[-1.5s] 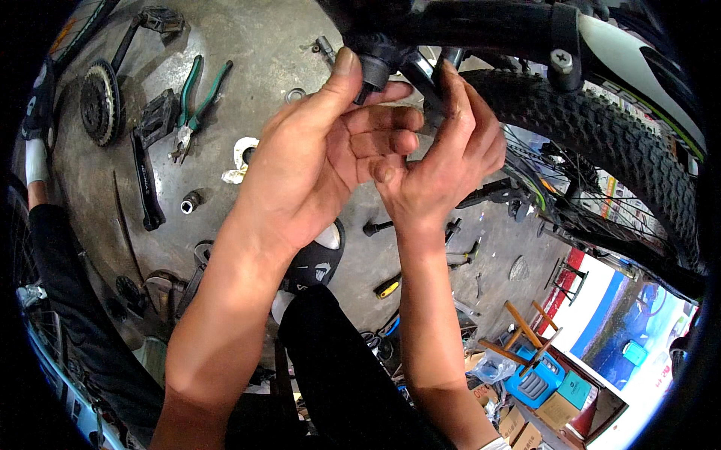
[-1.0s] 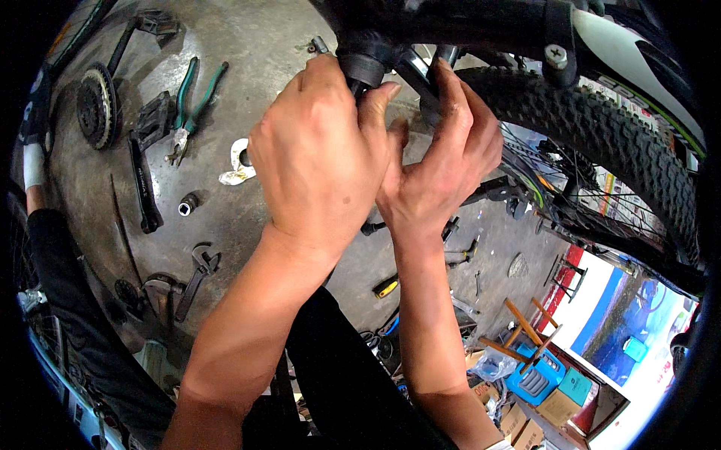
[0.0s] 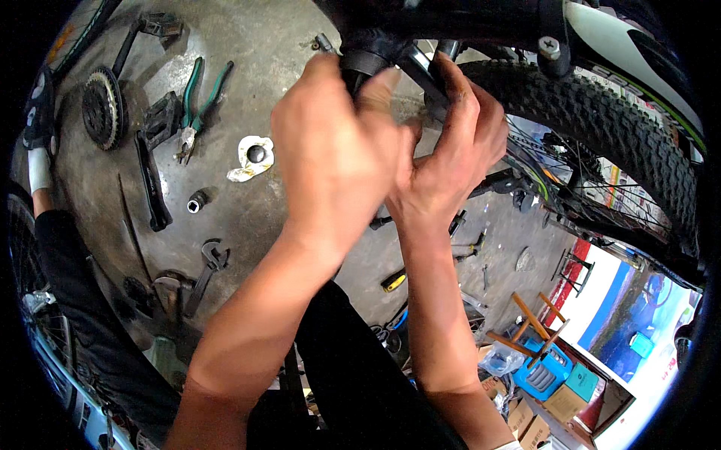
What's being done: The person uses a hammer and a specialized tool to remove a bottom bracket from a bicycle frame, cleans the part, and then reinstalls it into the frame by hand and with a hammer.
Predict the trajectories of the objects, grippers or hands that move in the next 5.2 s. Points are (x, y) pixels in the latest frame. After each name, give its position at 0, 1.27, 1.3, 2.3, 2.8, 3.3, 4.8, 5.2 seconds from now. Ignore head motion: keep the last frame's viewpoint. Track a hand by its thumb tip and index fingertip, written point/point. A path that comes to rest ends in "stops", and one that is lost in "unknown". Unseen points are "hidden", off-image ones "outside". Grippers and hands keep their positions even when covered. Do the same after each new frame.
left hand: (380, 71)/(367, 90) (378, 94)/(345, 87) (360, 84)/(359, 88) (382, 75)/(365, 87) (366, 68)/(378, 83) (340, 67)/(381, 91) (256, 11)/(283, 33) (204, 24)/(240, 45)
right hand: (417, 122)/(446, 60) (421, 124)/(449, 64) (421, 124)/(448, 64) (391, 95)/(441, 62) (386, 102)/(442, 64) (371, 104)/(445, 64) (351, 89)/(434, 57) (350, 88)/(433, 56)

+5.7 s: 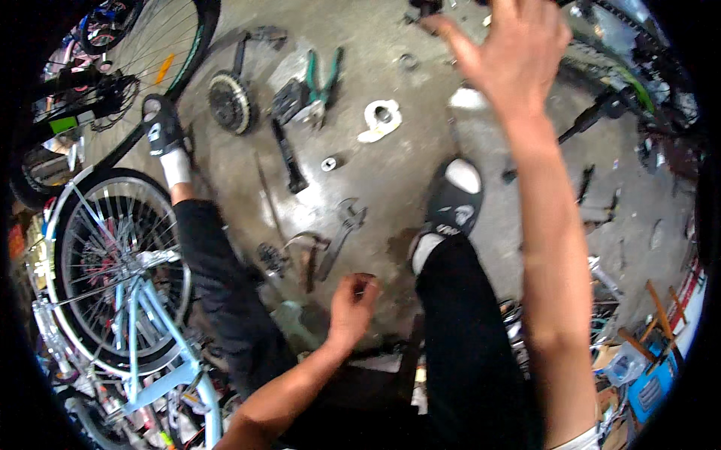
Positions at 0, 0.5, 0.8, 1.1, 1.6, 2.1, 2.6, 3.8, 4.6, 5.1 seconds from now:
claw hammer with wooden handle: (306, 260) (303, 257) (313, 263) (288, 252) (361, 159) (354, 110) (353, 84) (356, 77) (359, 105) (364, 172)
left hand: (370, 283)/(367, 281) (310, 262)/(289, 254) (322, 271)/(305, 263) (294, 263)/(282, 252) (329, 155)/(333, 136) (323, 116)/(330, 96) (322, 91)/(326, 74) (326, 87)/(326, 70) (330, 112)/(332, 93) (344, 140)/(350, 137)

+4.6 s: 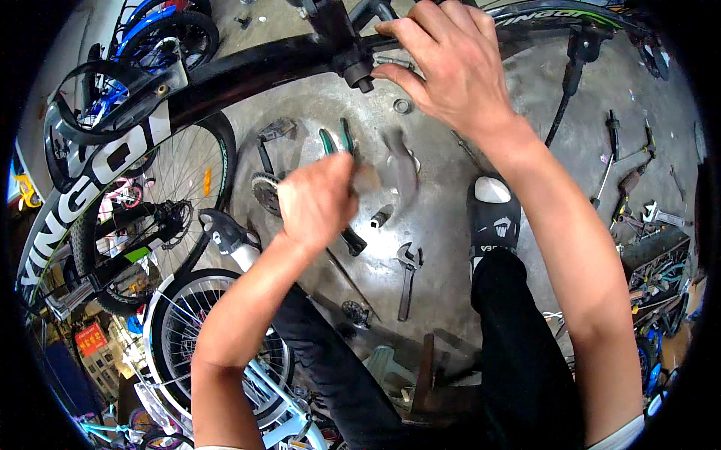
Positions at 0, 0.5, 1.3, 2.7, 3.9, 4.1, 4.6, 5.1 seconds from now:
claw hammer with wooden handle: (365, 178) (391, 232) (355, 145) (398, 326) (389, 322) stops
left hand: (348, 188)/(341, 175) (367, 209)/(369, 206) (342, 163)/(339, 159) (391, 333)/(389, 330) (308, 68)/(290, 48) (309, 66)/(288, 50) (311, 68)/(286, 52) (350, 86)/(388, 88)
right hand: (387, 67)/(398, 33) (395, 71)/(403, 34) (390, 61)/(396, 24) (347, 90)/(363, 104) (357, 73)/(351, 102) (355, 74)/(347, 101) (370, 69)/(346, 100) (392, 60)/(376, 26)

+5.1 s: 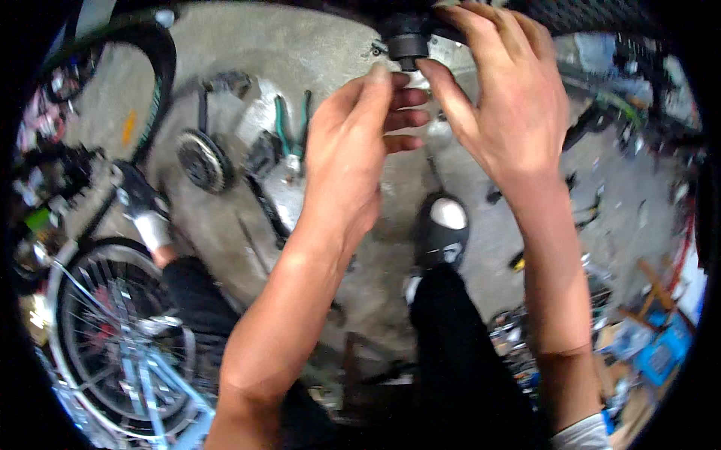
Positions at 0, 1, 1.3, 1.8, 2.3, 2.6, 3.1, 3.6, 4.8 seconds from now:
black bottom bracket cup with spindle: (407, 47) (420, 47) (422, 49) (421, 48) (419, 48) (424, 45) (422, 43) (421, 48) (413, 48)
left hand: (381, 65)/(409, 84) (395, 48)/(443, 56) (390, 61)/(444, 59) (391, 57)/(443, 50) (393, 55)/(441, 59) (390, 55)/(442, 47) (390, 54)/(441, 42) (391, 56)/(448, 53) (429, 47)/(402, 53)
right hand: (445, 59)/(454, 17) (446, 74)/(460, 10) (439, 67)/(467, 17) (442, 70)/(469, 5) (435, 67)/(458, 11) (431, 67)/(461, 8) (431, 66)/(459, 8) (445, 88)/(459, 5) (453, 87)/(460, 8)

